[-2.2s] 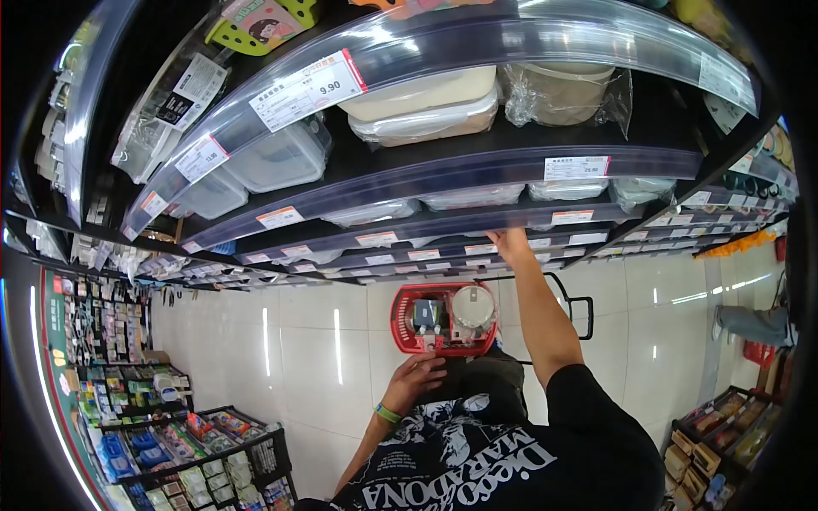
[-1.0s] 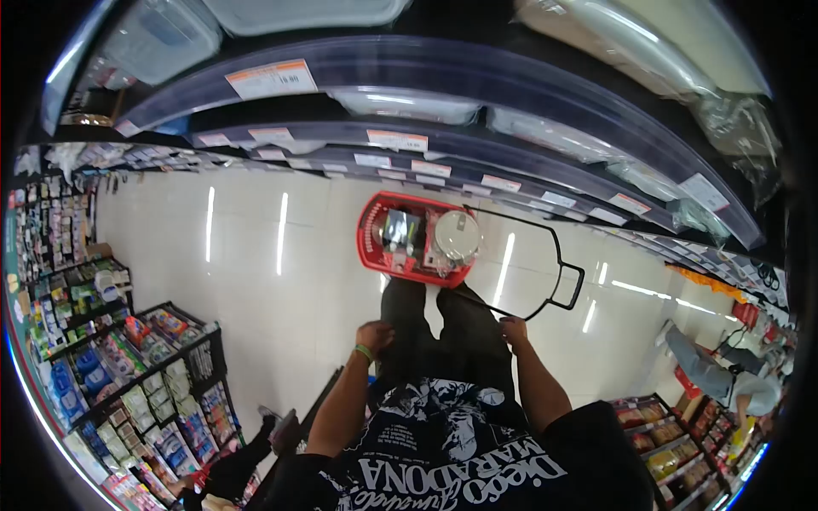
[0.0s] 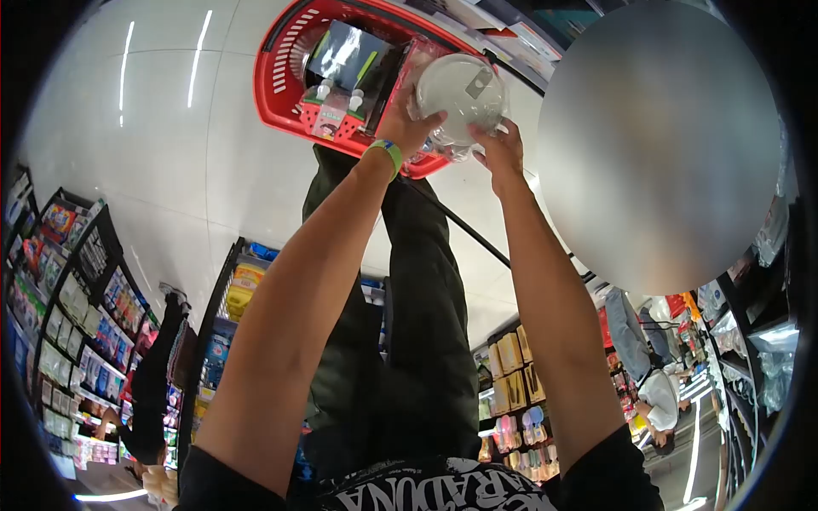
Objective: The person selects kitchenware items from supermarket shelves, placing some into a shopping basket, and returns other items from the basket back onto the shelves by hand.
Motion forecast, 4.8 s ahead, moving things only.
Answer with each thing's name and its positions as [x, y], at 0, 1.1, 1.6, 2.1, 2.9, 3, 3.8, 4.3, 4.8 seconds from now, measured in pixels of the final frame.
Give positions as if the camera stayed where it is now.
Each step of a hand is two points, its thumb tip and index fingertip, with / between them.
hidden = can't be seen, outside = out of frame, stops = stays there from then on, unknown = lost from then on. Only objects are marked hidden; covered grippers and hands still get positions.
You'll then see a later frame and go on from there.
round beige lidded container in plastic wrap: [459, 98] [520, 494] hidden hidden [46, 399] hidden [122, 420] [318, 406] [710, 356]
right hand: [473, 127]/[499, 122] outside unknown

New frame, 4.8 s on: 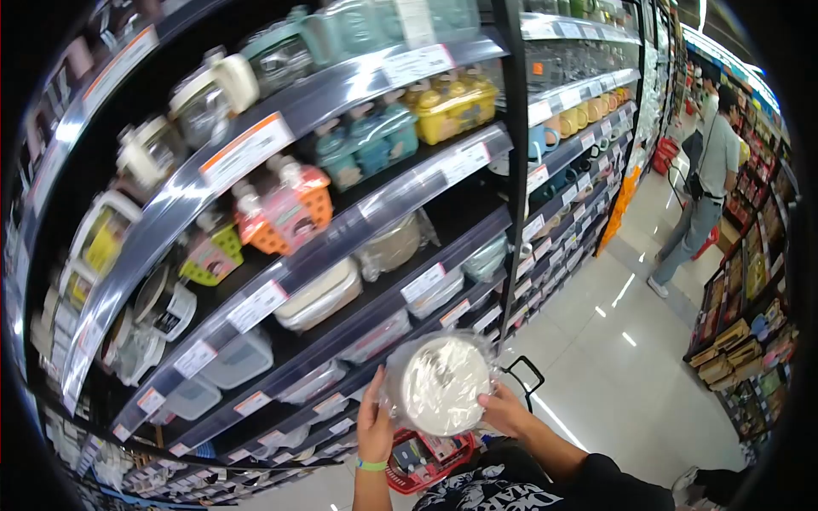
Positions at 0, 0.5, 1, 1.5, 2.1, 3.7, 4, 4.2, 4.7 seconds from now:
round beige lidded container in plastic wrap: [442, 383] [493, 233] [459, 208] [453, 204] stops
red watermelon-pattern popsicle mold: [406, 479] [406, 479] [406, 479] [406, 479] [406, 479] [416, 472] [417, 470] [423, 475] [424, 444]
left hand: [390, 401]/[383, 375] [497, 278]/[464, 249] [480, 272]/[453, 243] [466, 303]/[443, 276] [431, 497]/[431, 494] [410, 481]/[408, 477] [421, 479]/[419, 476] [431, 486]/[424, 489] [431, 464]/[408, 452]
right hand: [481, 397]/[475, 376] [533, 258]/[536, 245] [490, 228]/[508, 201] [476, 222]/[478, 194] [513, 409]/[514, 407] [423, 468]/[430, 459] [424, 465]/[431, 461] [439, 471]/[443, 467] [455, 442]/[446, 425]

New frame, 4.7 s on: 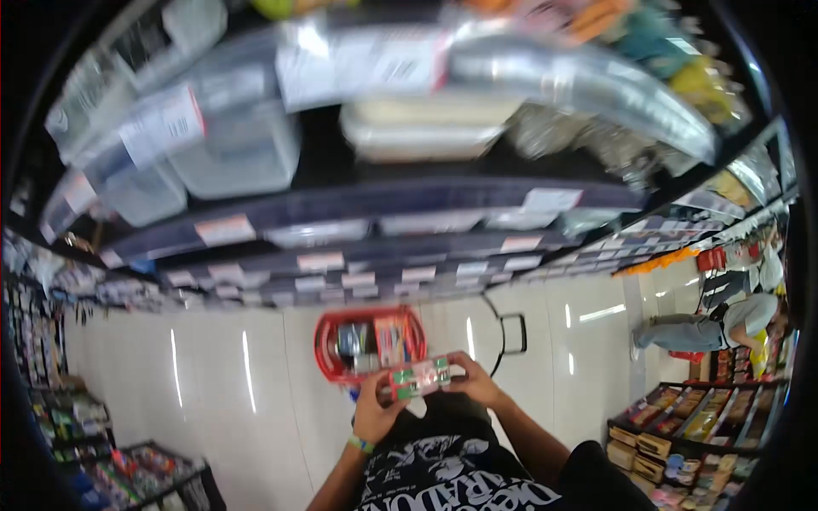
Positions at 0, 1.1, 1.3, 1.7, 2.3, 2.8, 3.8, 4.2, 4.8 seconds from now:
red watermelon-pattern popsicle mold: [419, 378] [514, 237] [398, 178] outside outside outside outside stops
left hand: [408, 401]/[390, 373] [487, 383]/[503, 406] [362, 406]/[330, 447] [147, 139]/[116, 93] [134, 93]/[124, 3] unknown
right hand: [445, 387]/[444, 361] [646, 354]/[691, 314] [637, 366]/[710, 304] [529, 16]/outside unknown

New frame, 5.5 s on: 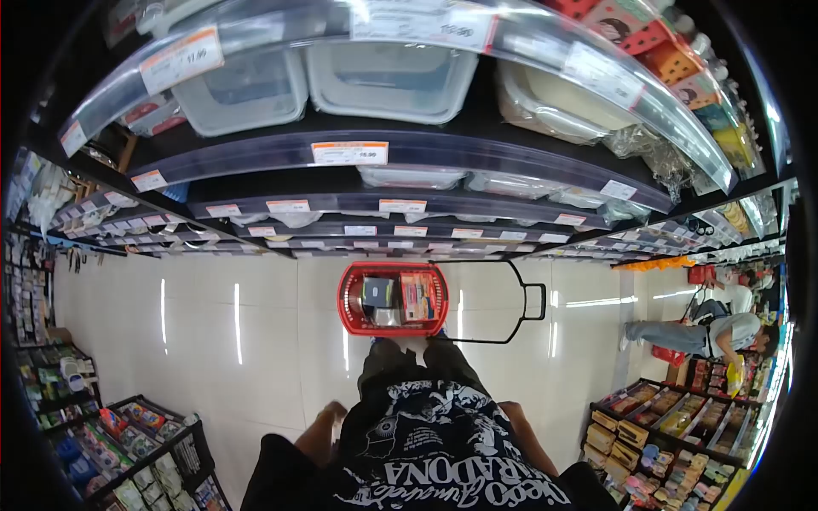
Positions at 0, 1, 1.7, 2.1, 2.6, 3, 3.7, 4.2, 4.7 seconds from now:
red and black printed lunch box carton: [418, 295] [418, 295] [418, 295] [418, 295] [422, 302] [426, 302] [419, 349] [401, 378] [349, 401]
left hand: [347, 417]/[344, 418] [432, 375]/[434, 371] [422, 355]/[423, 355] [409, 322]/[400, 321] [415, 306]/[407, 311] [417, 317]/[417, 310] [414, 364]/[411, 368] [399, 398]/[390, 404] [349, 420]/[352, 421]
right hand: [494, 412]/[491, 407] [504, 388]/[500, 384] [468, 348]/[466, 351] [446, 316]/[446, 314] [433, 314]/[433, 314] [437, 314]/[438, 318] [477, 339]/[479, 343] [484, 378]/[483, 374] [457, 400]/[459, 397]

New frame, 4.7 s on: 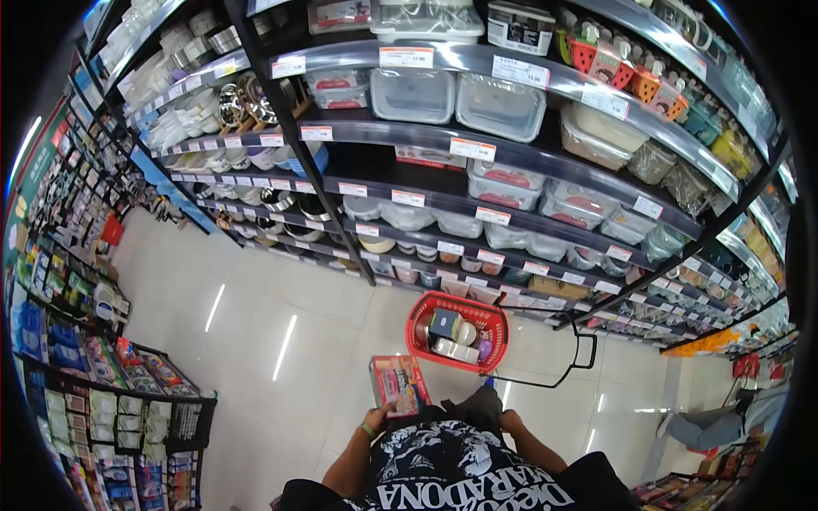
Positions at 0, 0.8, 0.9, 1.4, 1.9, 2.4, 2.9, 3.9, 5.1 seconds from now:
red and black printed lunch box carton: [400, 385] [421, 323] [438, 307] [497, 290] [512, 247] [409, 174] [399, 161] [399, 182] [428, 172]
left hand: [393, 404]/[392, 411] [409, 354]/[392, 352] [422, 340]/[402, 330] [467, 305]/[479, 273] [485, 253]/[478, 222] [379, 190]/[369, 169] [371, 176]/[360, 150] [386, 182]/[387, 167] [392, 253]/[397, 239]
right hand: [498, 423]/[500, 422] [493, 354]/[492, 351] [493, 319]/[488, 321] [523, 304]/[504, 302] [548, 278]/[531, 271] [466, 183]/[462, 182] [457, 179]/[451, 173] [416, 196]/[432, 185] [475, 391]/[473, 392]

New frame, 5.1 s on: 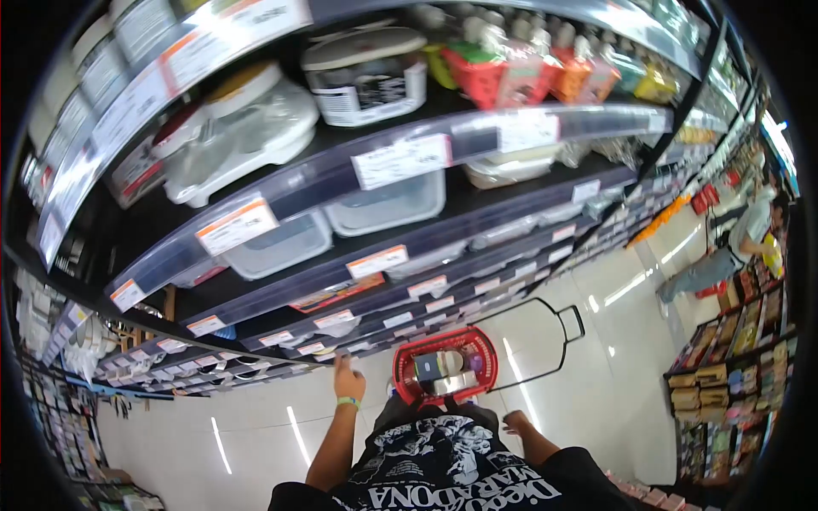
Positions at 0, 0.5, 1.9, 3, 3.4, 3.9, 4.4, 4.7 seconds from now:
gray box with lime-green trim: [431, 367] [431, 367] [435, 364] [447, 364] [472, 398] [524, 405] [525, 394] [505, 388]
left hand: [354, 373]/[348, 355] [392, 461]/[393, 457] [445, 373]/[431, 361] [455, 364]/[439, 350] [479, 394]/[474, 369] [549, 405]/[556, 369] [539, 385]/[518, 353] [493, 409]/[472, 382]
right hand: [501, 420]/[500, 421] [505, 428]/[511, 432] [467, 404]/[465, 406] [466, 389]/[464, 391] [498, 385]/[486, 392] [548, 389]/[528, 391] [560, 362]/[537, 368] [532, 369]/[510, 370]

